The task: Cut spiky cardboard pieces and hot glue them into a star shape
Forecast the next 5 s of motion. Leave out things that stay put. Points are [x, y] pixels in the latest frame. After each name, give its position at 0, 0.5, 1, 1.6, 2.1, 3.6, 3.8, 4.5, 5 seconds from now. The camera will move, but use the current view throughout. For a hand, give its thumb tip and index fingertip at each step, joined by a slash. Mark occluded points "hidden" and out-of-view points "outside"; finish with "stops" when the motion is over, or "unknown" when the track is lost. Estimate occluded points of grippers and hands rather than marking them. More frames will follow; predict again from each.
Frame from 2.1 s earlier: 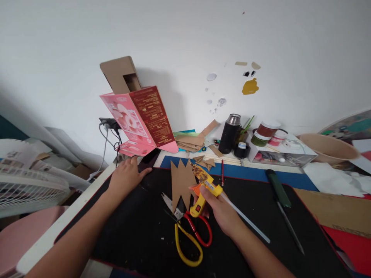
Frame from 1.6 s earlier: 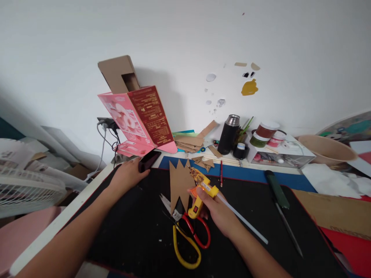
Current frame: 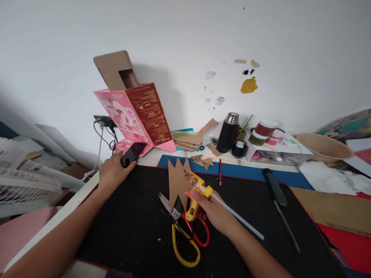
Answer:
yellow hot glue gun: [199, 189] [198, 189] [198, 192] [204, 187] [205, 185] [207, 177] [207, 179] [203, 184] [201, 186]
spiky cardboard cutout: [179, 181] [179, 181] [179, 181] [179, 181] [183, 180] [189, 180] [188, 179] [176, 176] [174, 182]
left hand: [134, 160]/[122, 151] [121, 162]/[110, 153] [108, 173]/[107, 171] [166, 173]/[162, 163] [177, 173]/[171, 161] [192, 175]/[186, 181] [193, 175]/[187, 182] [171, 165]/[171, 165] [185, 171]/[187, 167]
right hand: [190, 189]/[185, 199] [190, 189]/[185, 199] [191, 193]/[184, 207] [197, 186]/[186, 190] [198, 183]/[188, 190] [199, 175]/[192, 182] [200, 177]/[191, 183] [198, 185]/[187, 192] [196, 189]/[185, 195]

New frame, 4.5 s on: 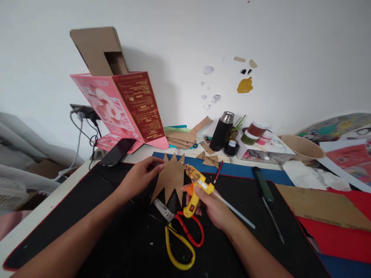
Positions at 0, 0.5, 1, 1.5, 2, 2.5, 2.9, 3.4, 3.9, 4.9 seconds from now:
left hand: [166, 165]/[165, 164] [181, 171]/[182, 166] [182, 172]/[178, 170] [174, 172]/[168, 173] [19, 121]/[14, 122] unknown
right hand: [195, 186]/[182, 192] [194, 190]/[180, 195] [193, 191]/[179, 197] [193, 190]/[180, 195] [192, 191]/[180, 197] [190, 191]/[178, 197] [190, 192]/[179, 197] [189, 188]/[180, 194] [193, 179]/[184, 184] [194, 176]/[185, 184]

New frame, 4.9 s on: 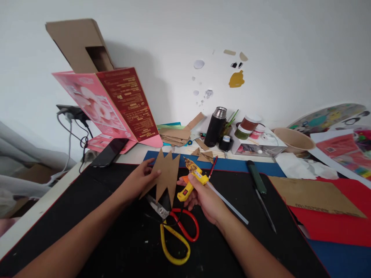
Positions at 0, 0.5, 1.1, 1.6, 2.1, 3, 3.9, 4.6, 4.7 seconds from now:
yellow hot glue gun: [195, 175] [192, 182] [197, 183] [192, 186] [198, 184] [206, 172] stops
spiky cardboard cutout: [166, 172] [157, 153] [163, 146] [165, 149] [160, 148] [158, 151] [161, 153] stops
left hand: [163, 170]/[157, 160] [155, 155]/[154, 153] [160, 148]/[155, 153] [163, 153]/[157, 158] [159, 152]/[155, 155] [160, 155]/[159, 154] stops
right hand: [186, 173]/[179, 181] [183, 184]/[176, 187] [187, 188]/[179, 185] [183, 189]/[174, 190] [188, 185]/[182, 192] [196, 169]/[192, 180] [196, 170]/[194, 183] stops

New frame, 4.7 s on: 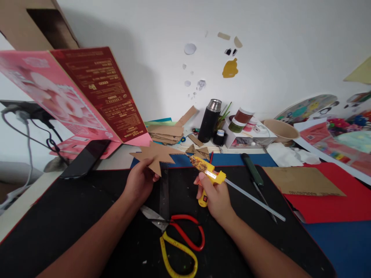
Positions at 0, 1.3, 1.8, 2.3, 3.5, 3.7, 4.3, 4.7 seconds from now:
yellow hot glue gun: [209, 173] [209, 172] [209, 172] [208, 172] [206, 173] [205, 173] [205, 173] [196, 180]
right hand: [198, 171]/[195, 185] [198, 170]/[194, 184] [199, 169]/[194, 183] [198, 170]/[193, 183] [196, 172]/[190, 181] [194, 172]/[189, 181] [196, 170]/[190, 179] [186, 183]/[183, 191]

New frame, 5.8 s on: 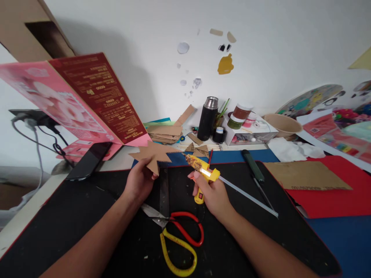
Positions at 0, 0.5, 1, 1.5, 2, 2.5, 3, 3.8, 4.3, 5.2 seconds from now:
yellow hot glue gun: [203, 171] [203, 170] [202, 171] [202, 171] [202, 171] [199, 173] [200, 172] [203, 172] [204, 173] [195, 183]
spiky cardboard cutout: [153, 154] [153, 155] [153, 154] [153, 155] [153, 154] [153, 154] [152, 151] [152, 148] [156, 149] [153, 146]
right hand: [192, 171]/[188, 178] [192, 171]/[188, 178] [191, 171]/[187, 178] [192, 171]/[188, 179] [192, 172]/[188, 179] [189, 175]/[185, 182] [189, 174]/[186, 181] [192, 172]/[187, 179] [191, 174]/[186, 181] [183, 187]/[183, 199]

